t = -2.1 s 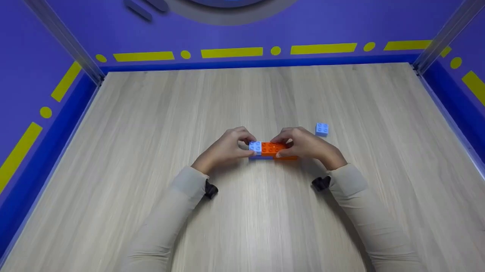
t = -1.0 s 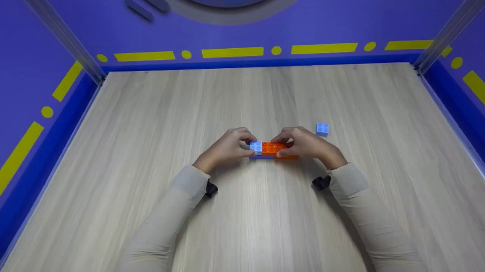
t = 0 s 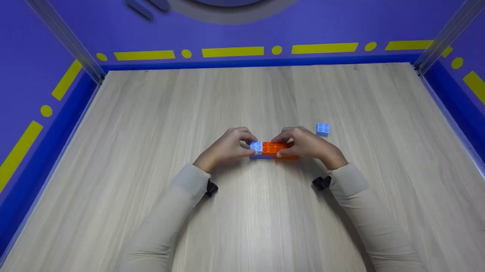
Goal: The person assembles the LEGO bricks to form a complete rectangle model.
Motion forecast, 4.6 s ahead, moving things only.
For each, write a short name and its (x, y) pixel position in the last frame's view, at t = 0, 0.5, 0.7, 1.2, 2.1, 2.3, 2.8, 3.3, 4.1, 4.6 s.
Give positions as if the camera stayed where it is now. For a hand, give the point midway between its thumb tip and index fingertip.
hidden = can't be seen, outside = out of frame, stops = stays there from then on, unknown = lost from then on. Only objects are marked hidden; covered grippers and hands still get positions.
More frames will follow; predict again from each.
right hand: (277, 152) (277, 152) (277, 152) (277, 153) (278, 153) (278, 153) (284, 145) (299, 134) (320, 128) (324, 129)

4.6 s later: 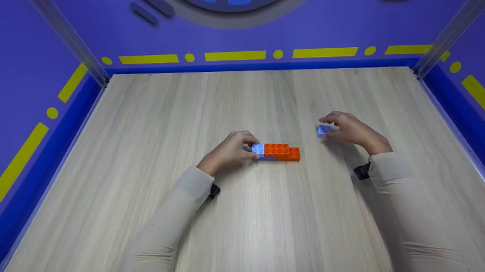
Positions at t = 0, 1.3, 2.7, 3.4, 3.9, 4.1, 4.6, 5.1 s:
small light blue square LEGO brick: (324, 131) (323, 131) (312, 135) (305, 136) (301, 140) (300, 142) (298, 146) (296, 149)
right hand: (325, 131) (325, 134) (316, 139) (309, 141) (304, 145) (303, 147) (300, 151) (299, 153)

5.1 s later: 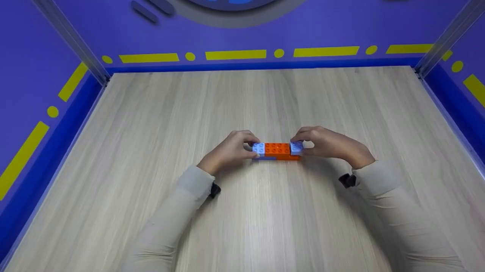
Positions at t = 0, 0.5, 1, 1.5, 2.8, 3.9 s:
small light blue square LEGO brick: (296, 148) (296, 149) (296, 150) (295, 149) (295, 150) (293, 137)
orange and blue LEGO brick assembly: (277, 152) (277, 151) (277, 152) (276, 151) (276, 151) (275, 140)
left hand: (262, 154) (263, 153) (263, 154) (263, 154) (262, 153) (260, 138)
right hand: (300, 152) (299, 153) (299, 154) (298, 153) (298, 154) (298, 138)

